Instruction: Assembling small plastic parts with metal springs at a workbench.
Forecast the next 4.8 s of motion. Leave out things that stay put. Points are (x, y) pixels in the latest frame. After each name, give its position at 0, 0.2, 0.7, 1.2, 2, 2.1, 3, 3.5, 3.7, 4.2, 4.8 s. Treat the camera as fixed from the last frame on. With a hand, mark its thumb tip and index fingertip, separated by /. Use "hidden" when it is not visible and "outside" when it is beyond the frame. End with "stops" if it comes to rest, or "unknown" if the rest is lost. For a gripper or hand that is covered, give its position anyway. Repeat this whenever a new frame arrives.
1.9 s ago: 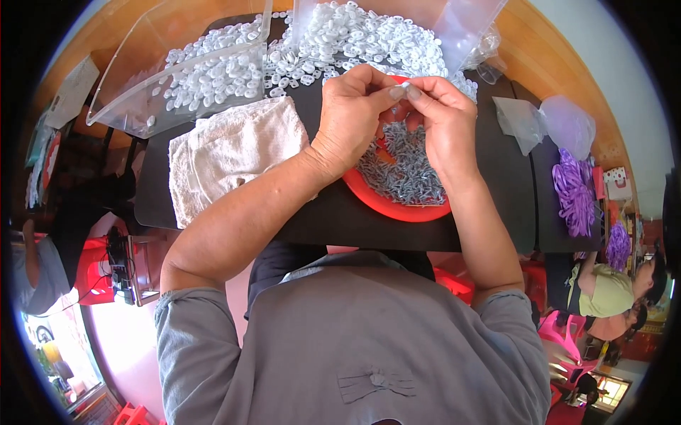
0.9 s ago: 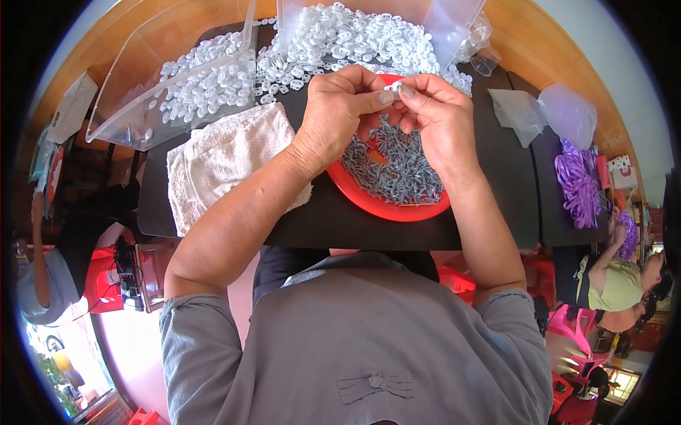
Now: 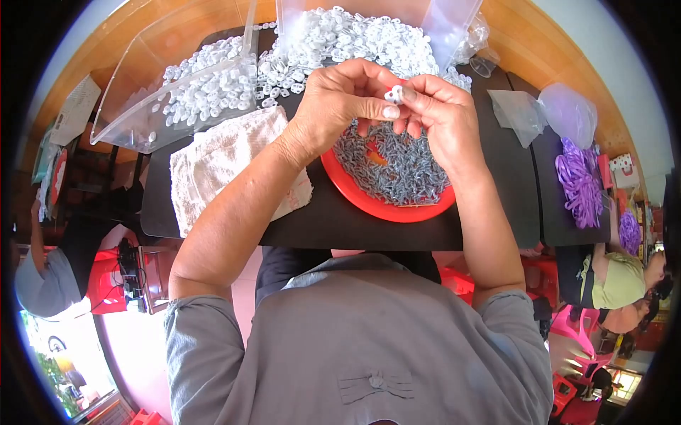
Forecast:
white plastic cord lock shell: (397, 93) (393, 96) (395, 100) (398, 100) (410, 89) (409, 89) (402, 91) (397, 89) (398, 90) (407, 90) (371, 147)
left hand: (399, 104)/(394, 89) (399, 112)/(397, 90) (403, 113)/(396, 97) (403, 111)/(399, 95) (390, 93)/(387, 100) (390, 93)/(386, 100) (393, 92)/(387, 101) (388, 88)/(385, 100) stops
right hand: (409, 87)/(398, 94) (403, 91)/(394, 103) (409, 89)/(396, 108) (413, 90)/(399, 106) (415, 84)/(408, 87) (414, 83)/(408, 87) (408, 84)/(403, 91) (410, 81)/(399, 93) (410, 82)/(400, 92) (415, 83)/(407, 87) (403, 89)/(396, 96)

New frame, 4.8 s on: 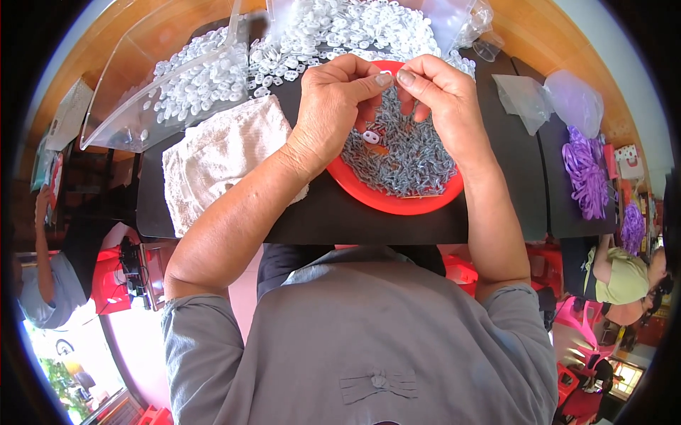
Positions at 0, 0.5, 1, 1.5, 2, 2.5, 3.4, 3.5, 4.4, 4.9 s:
white plastic cord lock shell: (370, 136) (370, 136) (370, 136) (368, 135) hidden hidden (402, 72) (400, 73) (396, 75) (391, 74)
left hand: (386, 75)/(380, 86) (384, 85)/(380, 94) (374, 72)/(372, 81) (367, 68)/(365, 76) (350, 57)/(359, 64) (358, 61)/(364, 63) (377, 74)/(378, 79) (378, 76)/(378, 81) (383, 79)/(381, 88) (381, 75)/(383, 85)
right hand: (404, 74)/(397, 82) (395, 85)/(393, 93) (392, 82)/(392, 84) (375, 137)/(381, 128) (383, 134)/(389, 125) (358, 108)/(359, 101) (409, 72)/(401, 77) (409, 73)/(401, 77) (402, 77)/(398, 80) (404, 71)/(393, 74)

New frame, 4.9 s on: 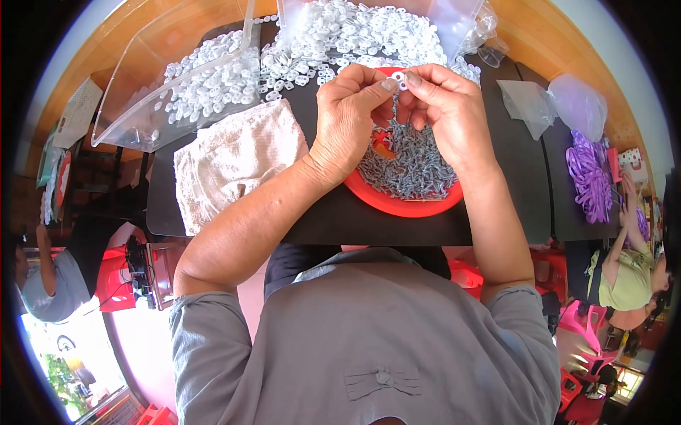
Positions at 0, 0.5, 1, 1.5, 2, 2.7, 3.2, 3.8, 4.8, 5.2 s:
white plastic cord lock shell: (399, 80) (402, 82) (400, 82) (399, 81) (401, 83) (412, 85) (407, 94) (407, 95) (399, 107) (402, 97)
small white plastic plunger: hidden hidden (391, 85) (391, 85) (394, 86) (404, 91) (402, 99) hidden hidden hidden
left hand: (389, 81)/(390, 90) (394, 87)/(394, 96) (392, 87)/(392, 97) (394, 87)/(392, 96) (398, 91)/(397, 102) (419, 101)/(406, 85) (420, 112)/(414, 86) (420, 111)/(411, 91) (418, 134)/(406, 110) (415, 115)/(402, 97)
right hand: (411, 76)/(401, 80) (409, 80)/(403, 85) (408, 79)/(405, 89) (408, 78)/(405, 86) (410, 79)/(407, 90) (425, 75)/(415, 86) (420, 84)/(409, 98) (419, 81)/(413, 99) (410, 96)/(403, 109) (414, 82)/(405, 94)

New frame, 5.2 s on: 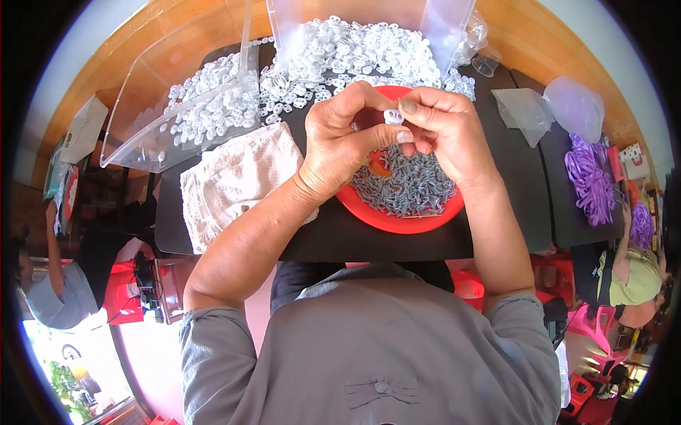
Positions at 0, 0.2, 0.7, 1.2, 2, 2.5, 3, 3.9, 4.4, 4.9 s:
white plastic cord lock shell: (394, 117) (395, 119) (348, 128) (298, 141) hidden hidden hidden hidden hidden hidden
left hand: (406, 135)/(393, 118) (408, 142)/(394, 120) (258, 14)/(245, 2) (255, 55)/(253, 56) (325, 113)/(319, 96) (311, 115)/(303, 109) (197, 52)/(193, 46) (330, 117)/(328, 110) (325, 122)/(325, 114) (323, 130)/(322, 120)
right hand: (404, 102)/(396, 114) (406, 105)/(400, 117) (411, 89)/(405, 101) (385, 118)/(381, 120) unknown

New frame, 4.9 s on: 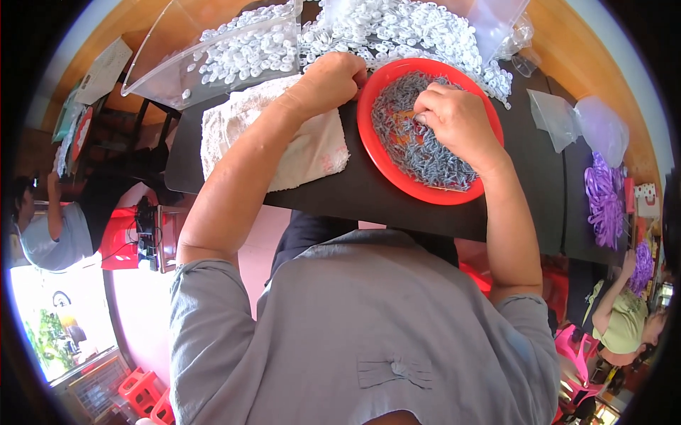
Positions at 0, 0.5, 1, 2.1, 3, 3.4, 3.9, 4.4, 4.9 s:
small metal spring: hidden (419, 109) (427, 90) (434, 80) (430, 90) stops
left hand: (358, 91)/(358, 82) (358, 95)/(356, 84) (354, 76)/(356, 70) (424, 93)/(422, 96) (423, 95)/(420, 98) (425, 94)/(423, 95) (428, 97)/(425, 98) (423, 95)/(423, 102) (425, 90)/(424, 95)
right hand: (424, 113)/(424, 108) (431, 110)/(428, 105) (436, 96)/(427, 86) (446, 84)/(440, 81) (438, 88)/(440, 94) (443, 84)/(443, 93) (436, 82)/(432, 92) (441, 91)/(438, 95) (440, 90)/(436, 90)

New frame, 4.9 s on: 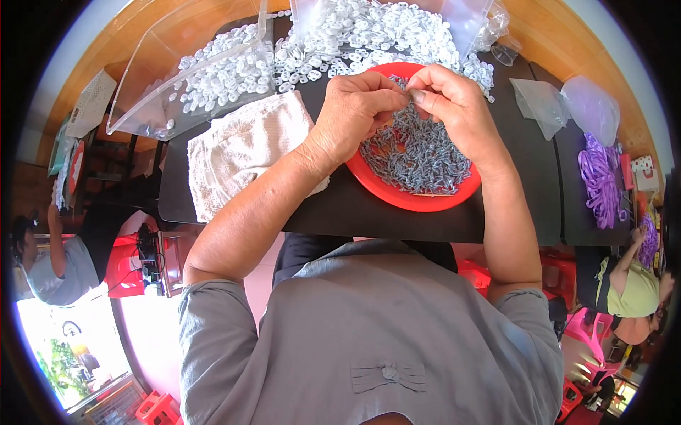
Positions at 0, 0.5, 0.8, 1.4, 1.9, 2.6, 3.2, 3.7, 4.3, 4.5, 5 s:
white plastic cord lock shell: hidden hidden hidden hidden hidden hidden (371, 124) (375, 137) hidden hidden hidden
left hand: (401, 96)/(401, 101) (396, 91)/(396, 99) (394, 93)/(396, 102) (396, 99)/(397, 97) (401, 90)/(400, 94) (393, 88)/(398, 102) (386, 77)/(392, 97) (359, 50)/(382, 62) (383, 128)/(381, 121) (396, 94)/(393, 99) (415, 103)/(414, 95)
right hand: (416, 94)/(412, 94) (413, 95)/(414, 94) (413, 91)/(412, 88) (413, 96)/(408, 98) (416, 88)/(409, 91) (421, 91)/(417, 89) (415, 92)/(416, 89) (415, 86)/(416, 83) (416, 87)/(417, 83) (416, 87)/(416, 84) (425, 78)/(417, 80)

